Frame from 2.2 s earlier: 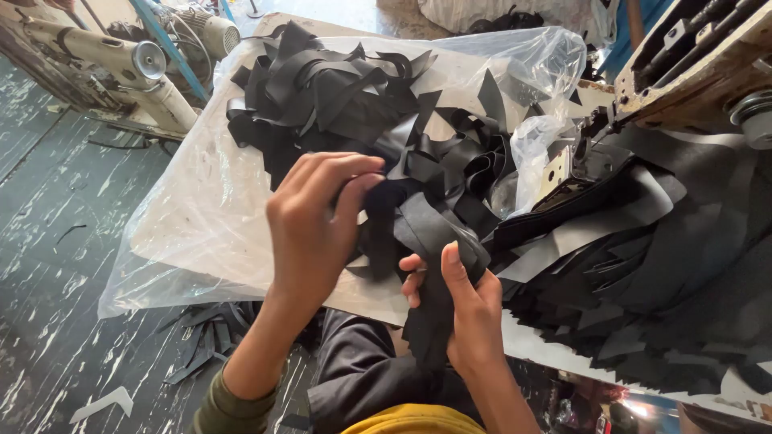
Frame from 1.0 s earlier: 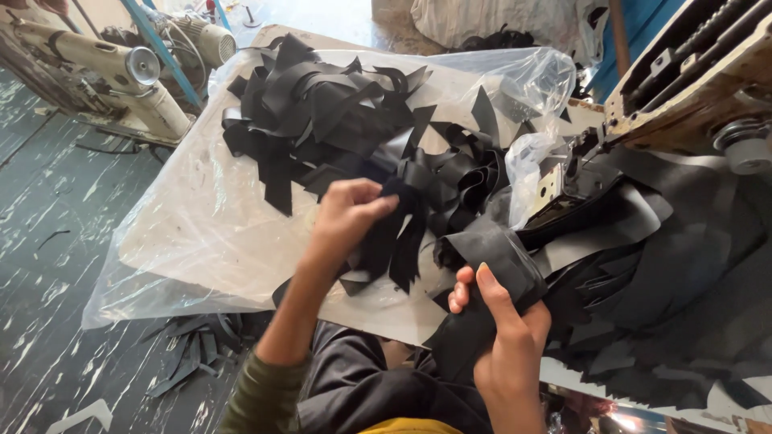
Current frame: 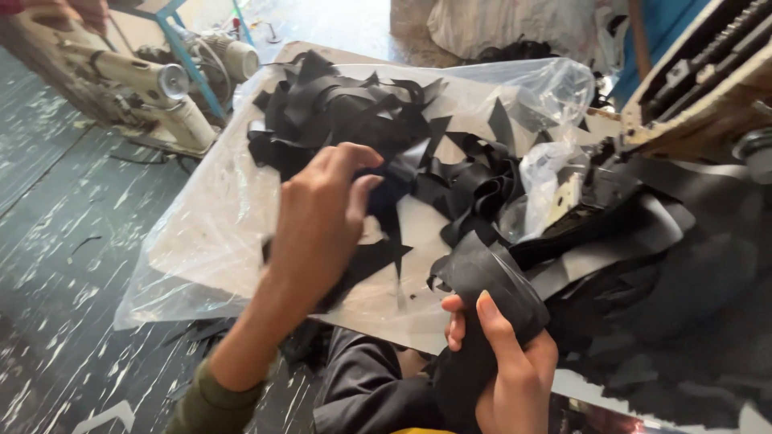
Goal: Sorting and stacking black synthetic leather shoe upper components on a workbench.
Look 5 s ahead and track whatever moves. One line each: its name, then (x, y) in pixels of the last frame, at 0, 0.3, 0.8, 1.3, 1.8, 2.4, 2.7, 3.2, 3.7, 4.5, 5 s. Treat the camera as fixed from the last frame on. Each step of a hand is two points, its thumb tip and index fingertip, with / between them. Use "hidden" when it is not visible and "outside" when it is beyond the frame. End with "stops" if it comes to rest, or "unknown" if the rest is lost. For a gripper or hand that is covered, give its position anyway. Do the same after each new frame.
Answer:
stacked bundle of black leather strips: (485, 301) (472, 300) (485, 274) (467, 280) (473, 294) (500, 295) (503, 302) (487, 298) (497, 301) (503, 299) (500, 291)
black leather strip: (359, 263) (359, 263) (359, 263) (349, 263) (381, 197) hidden hidden hidden hidden hidden hidden
black leather strip: hidden hidden hidden hidden hidden hidden (463, 210) (379, 265) (418, 250) hidden hidden
black leather strip: hidden hidden hidden hidden hidden hidden hidden hidden hidden (424, 204) (381, 248)
left hand: (372, 182)/(370, 159) (407, 159)/(405, 145) (385, 315)/(393, 303) (332, 296)/(319, 288) (398, 187)/(389, 177) (407, 290)/(413, 291) (467, 219)/(456, 195) (341, 290)/(347, 283) (408, 258)/(410, 247) (410, 199)/(428, 175) (365, 302)/(362, 297)
right hand: (488, 304)/(468, 291) (477, 287)/(448, 276) (552, 258)/(484, 237) (473, 272)/(464, 270) (471, 284)/(458, 272) (529, 299)/(494, 282) (509, 303)/(496, 295) (503, 292)/(488, 281) (496, 296)/(490, 286) (485, 305)/(480, 303) (489, 294)/(485, 287)

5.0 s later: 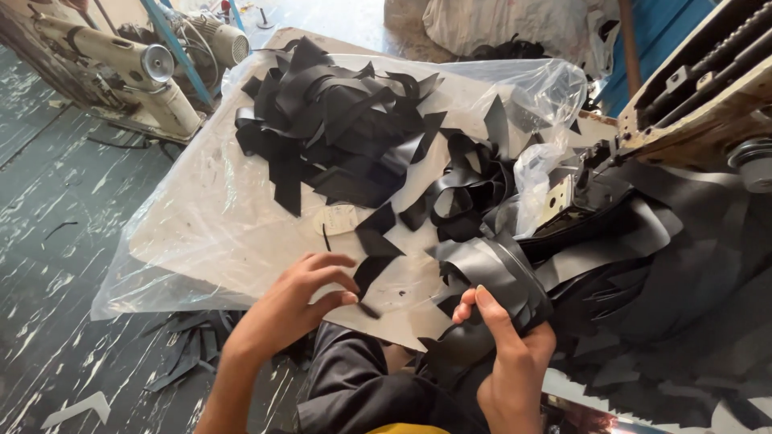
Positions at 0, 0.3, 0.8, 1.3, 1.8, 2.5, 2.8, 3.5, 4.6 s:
stacked bundle of black leather strips: (495, 295) (487, 293) (487, 294) (485, 293) (501, 311) (489, 280) (514, 295) (495, 277) (518, 314)
black leather strip: (376, 247) (370, 243) (377, 266) (477, 319) hidden hidden hidden hidden hidden
black leather strip: (440, 187) (440, 187) (440, 187) (440, 187) (458, 162) (488, 266) hidden hidden hidden
black leather strip: hidden hidden hidden hidden hidden (415, 216) (431, 222) (460, 237) hidden
left hand: (358, 301)/(354, 296) (371, 279)/(353, 250) (378, 207)/(376, 205) (436, 345)/(479, 317) (451, 198)/(444, 170) (418, 346)/(451, 324) (421, 219)/(419, 208) (481, 301)/(517, 261) (444, 231)/(465, 210)
right hand: (484, 298)/(480, 291) (476, 297)/(473, 292) (479, 292)/(473, 282) (505, 290)/(475, 276) (516, 321)/(500, 288) (496, 289)/(487, 281) (525, 304)/(518, 291) (517, 285)/(485, 283) (520, 325)/(525, 325)

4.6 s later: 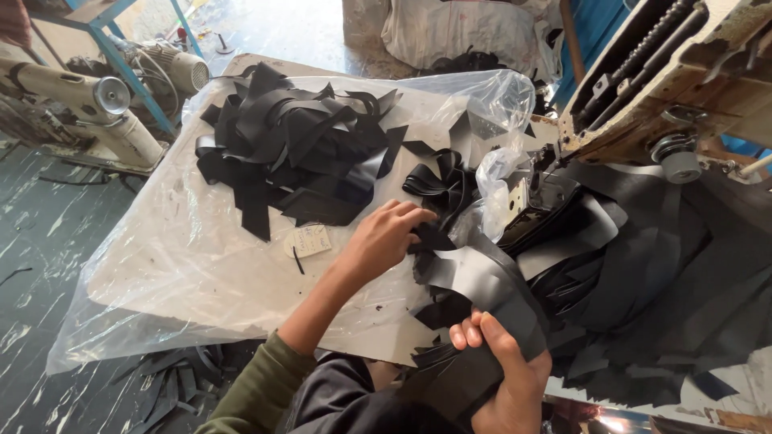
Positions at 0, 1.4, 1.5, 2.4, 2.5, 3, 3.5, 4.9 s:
stacked bundle of black leather strips: (485, 313) (434, 299) (427, 301) (467, 312) (476, 311) (469, 309) (441, 302) (420, 268)
black leather strip: (432, 235) (313, 223) (335, 248) hidden hidden hidden hidden hidden
black leather strip: hidden (432, 187) (432, 187) (432, 187) (446, 186) (438, 178) (335, 192) (323, 253)
left hand: (412, 239)/(431, 217) (323, 215)/(319, 189) (370, 237)/(375, 218) (411, 207)/(435, 164) (418, 198)/(434, 173) (412, 178)/(426, 169) (339, 188)/(349, 163) (338, 219)/(344, 226)
right hand: (487, 324)/(492, 324) (420, 286)/(429, 264) (416, 291)/(412, 280) (466, 307)/(457, 299) (475, 311)/(467, 302) (466, 307)/(459, 301) (444, 294)/(439, 283) (390, 288)/(412, 270)

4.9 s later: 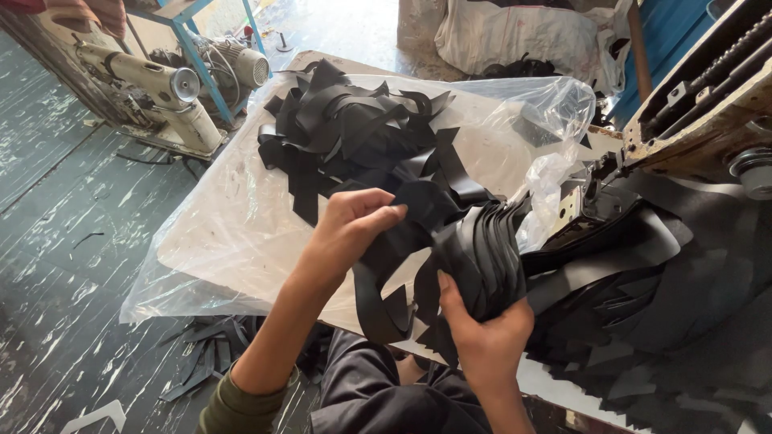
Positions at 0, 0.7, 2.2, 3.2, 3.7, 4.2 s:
stacked bundle of black leather strips: (476, 268) (503, 260) (485, 291) (508, 314) (509, 309) (513, 308)
black leather strip: (392, 241) (418, 260) (355, 226) hidden hidden hidden
black leather strip: hidden hidden (456, 208) (477, 208) (498, 289) hidden
black leather strip: hidden hidden hidden hidden (477, 204) (500, 213)
left hand: (399, 212)/(404, 220) (430, 244)/(443, 215) (369, 225)/(370, 203) (459, 191)/(482, 172) (442, 294)/(462, 304) (486, 206)/(487, 195)
right hand: (445, 284)/(467, 269) (477, 255)/(491, 245) (476, 273)/(497, 244) (507, 305)/(500, 294) (537, 302)/(506, 290) (522, 312)/(517, 293)

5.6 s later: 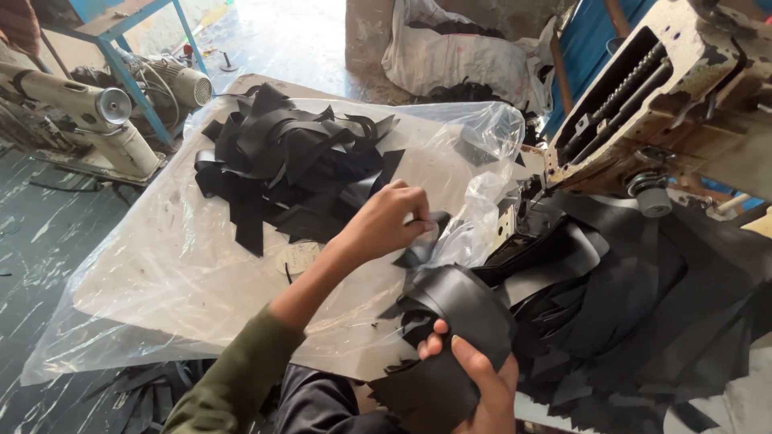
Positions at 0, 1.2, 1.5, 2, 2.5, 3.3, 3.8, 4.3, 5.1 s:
stacked bundle of black leather strips: (458, 328) (440, 313) (426, 266) (474, 323) (702, 317) (689, 269) (669, 264) (574, 308) (574, 308)
left hand: (428, 227)/(421, 220) (342, 294)/(347, 305) (395, 373)/(391, 313) (413, 357)/(455, 361) (692, 298)/(688, 298) (701, 368)/(697, 262) (673, 371)/(654, 264) (443, 343)/(447, 339) (332, 248)/(302, 188)
right hand: (460, 348)/(457, 313) (443, 351)/(436, 309) (445, 265)/(427, 246) (491, 378)/(463, 359) (720, 390)/(728, 337) (729, 234)/(693, 232) (739, 244)/(749, 263) (529, 431)/(509, 396) (380, 325)/(379, 315)

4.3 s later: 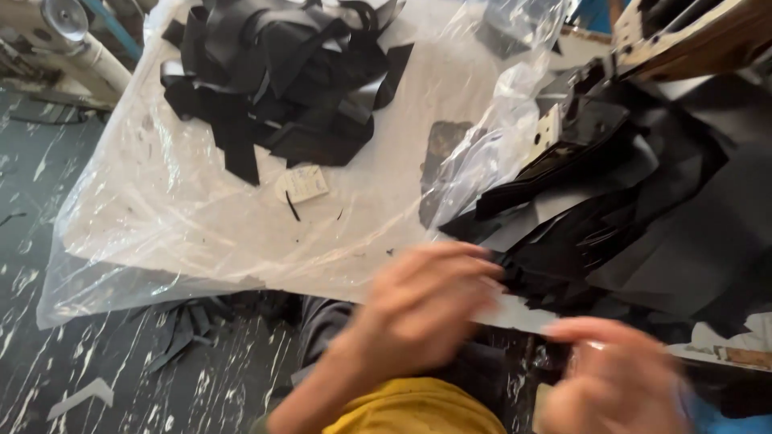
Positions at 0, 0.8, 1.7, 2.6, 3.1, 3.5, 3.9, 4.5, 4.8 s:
loose bunch of black leather strips: (332, 127) (332, 127) (386, 199) (383, 209) (385, 247) (385, 247) (385, 247) (384, 218) (381, 218)
black leather strip: hidden hidden hidden hidden (400, 178) (401, 201) (458, 208) (468, 204) (467, 207)
left hand: (487, 297)/(492, 291) (344, 181)/(298, 111) (381, 217)/(356, 152) (385, 190)/(369, 180) (398, 187)/(376, 183) (384, 217)/(379, 168) (460, 282)/(431, 166) (380, 210)/(371, 175) (374, 193)/(370, 178)
right hand: (582, 375)/(558, 338) (407, 267)/(405, 257) (409, 263)/(405, 258) (394, 204)/(398, 178) (415, 179)/(428, 162) (428, 212)/(427, 200) (464, 210)/(444, 225) (477, 198)/(461, 234) (471, 200)/(449, 221)

